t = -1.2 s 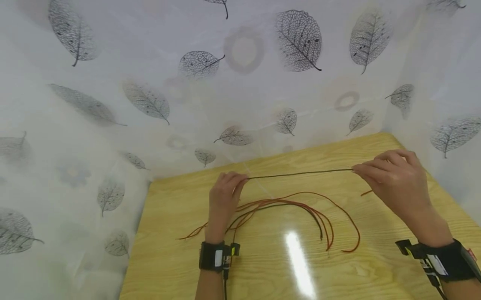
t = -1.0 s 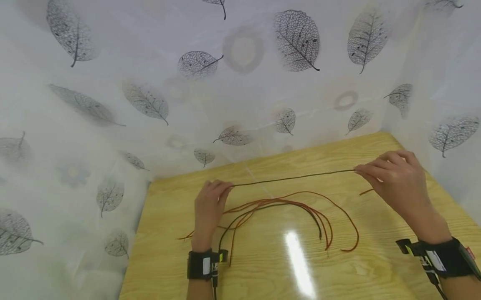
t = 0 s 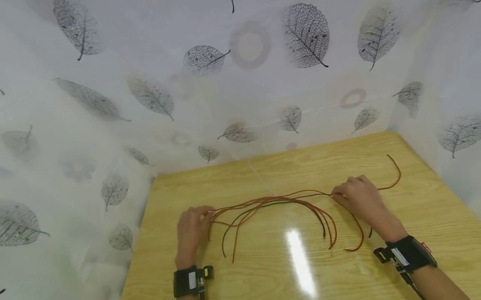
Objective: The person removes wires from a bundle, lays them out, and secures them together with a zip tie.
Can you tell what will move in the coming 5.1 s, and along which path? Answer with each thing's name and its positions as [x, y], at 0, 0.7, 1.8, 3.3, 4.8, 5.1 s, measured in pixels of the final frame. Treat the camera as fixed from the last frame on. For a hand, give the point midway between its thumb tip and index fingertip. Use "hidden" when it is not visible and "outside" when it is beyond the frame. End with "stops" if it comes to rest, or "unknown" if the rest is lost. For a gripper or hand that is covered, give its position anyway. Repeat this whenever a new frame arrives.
bundle of red and black wires: [274, 199] [274, 199] [280, 198] [272, 200] [254, 200] [255, 200]
black wire: [278, 197] [294, 194] hidden hidden hidden hidden
red wire: [391, 186] [391, 186] [299, 192] hidden hidden hidden
white zip tie: [261, 178] [261, 178] [261, 178] [261, 178] [251, 190] [248, 192]
left hand: [212, 213] [219, 218] [272, 202] [245, 206] stops
right hand: [332, 198] [365, 188] [310, 198] [301, 201] [274, 191] [275, 191]

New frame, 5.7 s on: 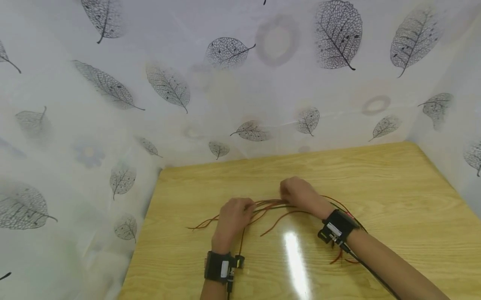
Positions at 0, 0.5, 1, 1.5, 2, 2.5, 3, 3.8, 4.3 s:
bundle of red and black wires: [271, 203] [271, 204] [273, 204] [278, 205] [281, 205] [282, 204] [288, 204] stops
white zip tie: hidden hidden hidden [325, 207] [326, 234] [303, 233] [304, 233] [299, 226] [298, 211]
left hand: [255, 208] [255, 208] [258, 208] [261, 208] [263, 208] [267, 208] [286, 208] [289, 204] [300, 212]
right hand: [283, 196] [285, 198] [292, 194] [319, 207] [326, 235] [317, 231] [317, 231] [306, 220] [301, 210]

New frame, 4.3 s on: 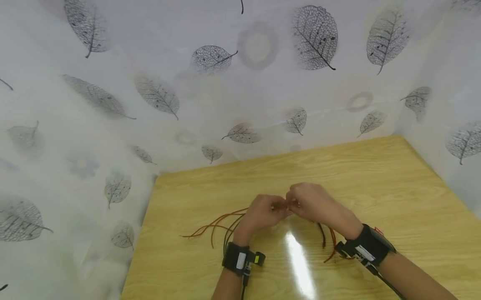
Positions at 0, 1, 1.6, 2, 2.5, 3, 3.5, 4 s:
white zip tie: [288, 208] [285, 198] [281, 198] [278, 199] [278, 201] stops
left hand: [290, 210] [285, 205] [284, 198] [281, 198] stops
right hand: [292, 207] [285, 195] [279, 187] [278, 190] [278, 194] [278, 195] [279, 192] [281, 183]

